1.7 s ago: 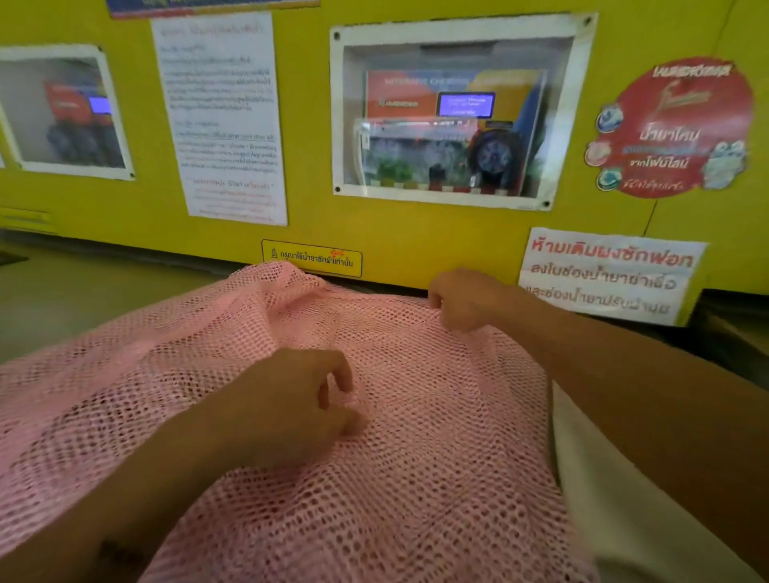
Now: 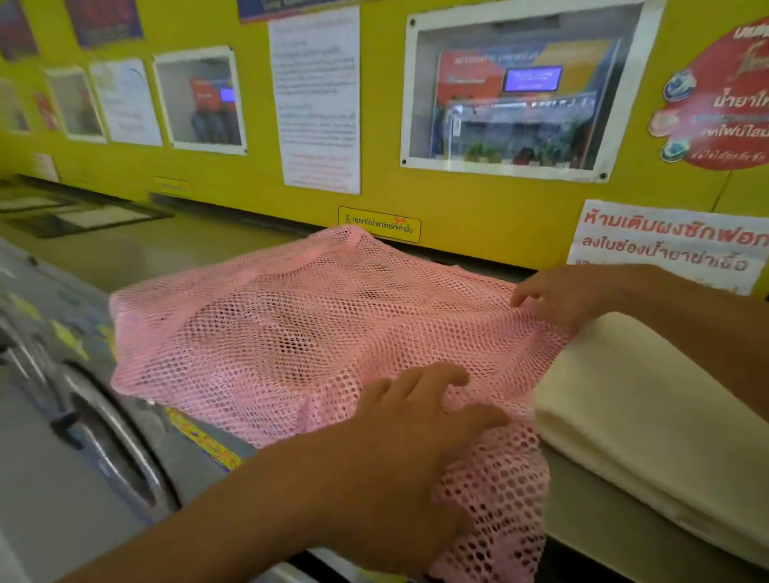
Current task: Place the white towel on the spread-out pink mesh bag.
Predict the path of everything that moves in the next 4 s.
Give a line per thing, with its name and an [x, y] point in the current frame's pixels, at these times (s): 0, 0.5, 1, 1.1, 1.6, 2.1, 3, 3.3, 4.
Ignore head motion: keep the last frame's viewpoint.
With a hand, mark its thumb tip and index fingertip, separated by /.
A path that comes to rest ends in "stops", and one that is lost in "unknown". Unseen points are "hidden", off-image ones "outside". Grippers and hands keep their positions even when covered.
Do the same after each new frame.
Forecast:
pink mesh bag: [336, 343] [285, 328] [237, 314] [280, 303] [238, 302] [249, 305] [240, 303] [225, 316] [205, 324]

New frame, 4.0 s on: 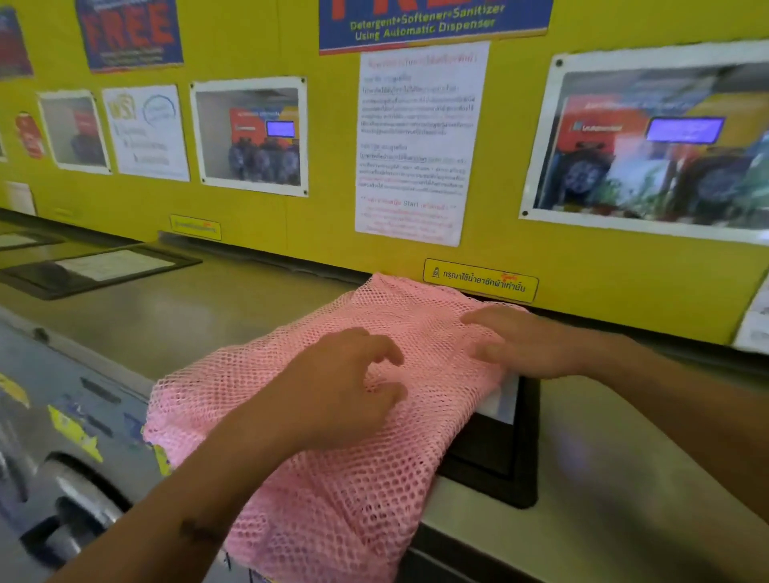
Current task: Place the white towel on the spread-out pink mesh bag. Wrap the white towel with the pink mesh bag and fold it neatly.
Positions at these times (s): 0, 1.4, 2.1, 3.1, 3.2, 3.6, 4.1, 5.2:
pink mesh bag: [361, 451] [275, 519] [275, 519] [275, 519] [275, 519] [275, 519] [275, 519] [246, 443]
white towel with zipper: hidden [726, 516] [566, 427] [410, 377] [374, 398] [351, 418] [368, 395] [369, 363]
left hand: [415, 380]/[415, 353] [728, 446]/[752, 425] [456, 329]/[464, 289] [339, 245]/[369, 238] [338, 269]/[353, 260] [350, 373]/[350, 338] [319, 348]/[331, 336] [216, 435]/[248, 344]
right hand: [472, 348]/[465, 316] outside [676, 316]/[669, 292] [534, 304]/[517, 297] [495, 334]/[482, 322] [465, 381]/[457, 361] [400, 397]/[385, 363] [333, 471]/[270, 404]

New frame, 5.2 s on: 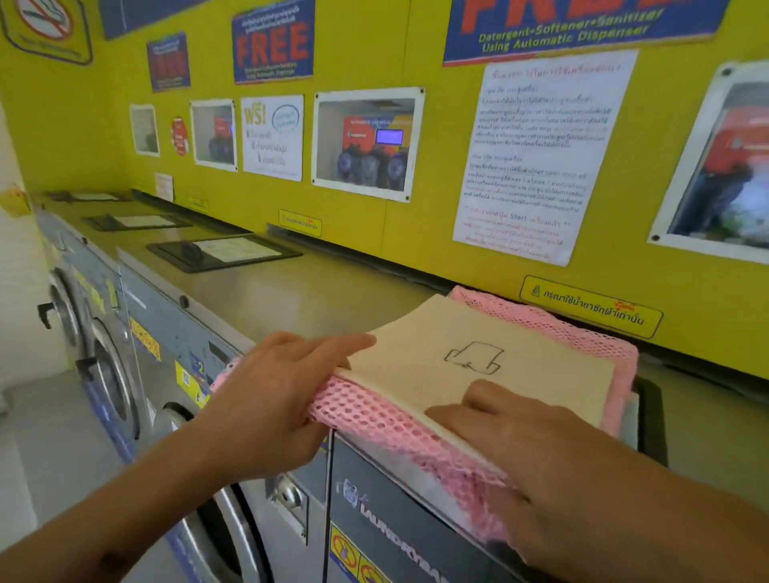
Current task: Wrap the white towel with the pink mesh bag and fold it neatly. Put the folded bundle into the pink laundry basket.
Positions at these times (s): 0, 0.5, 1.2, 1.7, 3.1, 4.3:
pink mesh bag: [390, 427] [534, 325] [526, 366] [518, 364] [625, 407] outside
white towel with zipper: [481, 373] [450, 328] [431, 299] [451, 289] [618, 517] outside
left hand: [337, 414]/[377, 335] [465, 257]/[501, 212] [506, 338]/[489, 316] [479, 325]/[481, 306] [485, 313]/[473, 255] outside
right hand: [461, 473]/[404, 395] [597, 301]/[569, 215] [531, 337]/[536, 318] [540, 345]/[549, 326] [616, 345]/[586, 288] outside

